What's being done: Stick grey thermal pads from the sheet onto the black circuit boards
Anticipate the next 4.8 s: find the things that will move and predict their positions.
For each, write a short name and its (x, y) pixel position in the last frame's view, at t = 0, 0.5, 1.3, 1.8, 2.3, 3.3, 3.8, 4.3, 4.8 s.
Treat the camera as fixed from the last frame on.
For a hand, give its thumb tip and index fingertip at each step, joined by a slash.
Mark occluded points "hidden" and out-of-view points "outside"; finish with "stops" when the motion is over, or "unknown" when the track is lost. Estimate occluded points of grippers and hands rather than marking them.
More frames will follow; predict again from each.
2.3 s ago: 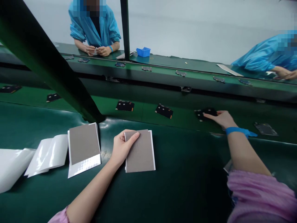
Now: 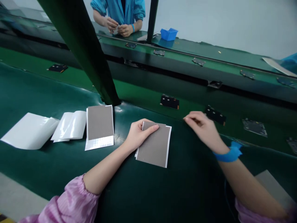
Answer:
black circuit board: (215, 115) (215, 115) (215, 115) (235, 117) (252, 118) (250, 126) hidden hidden hidden
black circuit board: (170, 102) (170, 102) (170, 102) (170, 102) (170, 102) (213, 114) (216, 121) (225, 142) (225, 142)
left hand: (158, 126)/(154, 128) (157, 125)/(155, 127) (157, 126)/(156, 128) (158, 126)/(154, 128) (158, 127)/(154, 128) (158, 127)/(155, 129) (155, 124)/(151, 125) (152, 123)/(149, 125) (156, 126)/(154, 125)
right hand: (193, 115)/(192, 117) (170, 115)/(172, 120) (186, 104)/(188, 105) unknown

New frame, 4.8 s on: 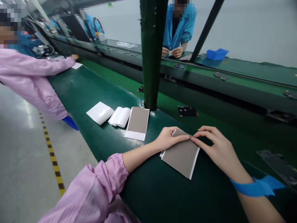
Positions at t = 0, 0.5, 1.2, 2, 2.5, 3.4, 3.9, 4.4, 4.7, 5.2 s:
grey thermal pad sheet: (181, 154) (181, 140) (182, 145) (181, 144) (181, 145) (180, 145) (179, 146) (180, 148) (179, 147) (179, 133)
black circuit board: (187, 111) (187, 111) (187, 111) (187, 111) (187, 111) (187, 111) (187, 111) (239, 136) (274, 152) hidden
black circuit board: (141, 89) (141, 89) (141, 89) (141, 89) (141, 89) (141, 89) (141, 89) (141, 89) (141, 89) (172, 106)
left hand: (190, 136)/(185, 136) (182, 127)/(180, 128) (182, 128)/(179, 131) (182, 127)/(180, 130) (183, 128)/(181, 130) (183, 129)/(182, 131) (184, 128)/(182, 131) (186, 130)/(181, 132) stops

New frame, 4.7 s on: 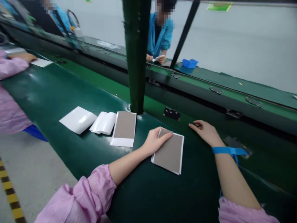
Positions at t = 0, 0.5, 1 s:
grey thermal pad sheet: (168, 151) (167, 137) (170, 151)
black circuit board: (172, 114) (179, 120) (189, 127)

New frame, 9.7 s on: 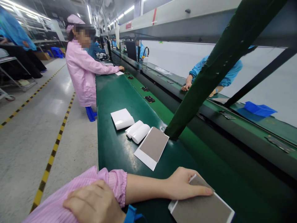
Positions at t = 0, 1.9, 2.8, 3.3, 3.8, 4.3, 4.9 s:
grey thermal pad sheet: (202, 204) (200, 200) (203, 207) (202, 183) (200, 196) (199, 210) (205, 215)
right hand: outside/(66, 204) outside/(56, 209) outside/(56, 214) (76, 217)/(90, 198) unknown

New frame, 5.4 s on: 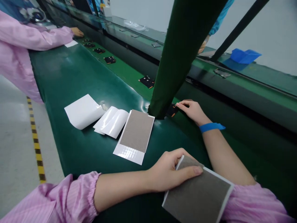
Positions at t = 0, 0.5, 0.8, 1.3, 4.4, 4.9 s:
grey thermal pad sheet: (198, 192) (195, 192) (192, 186) (185, 174) (180, 149) hidden
left hand: (203, 172)/(195, 168) (201, 171)/(193, 167) (195, 161)/(189, 160) (186, 148)/(183, 150) (196, 159)/(190, 149) unknown
right hand: (175, 103)/(177, 108) (178, 110)/(180, 114) (185, 110)/(189, 109) (186, 143)/(190, 146) unknown

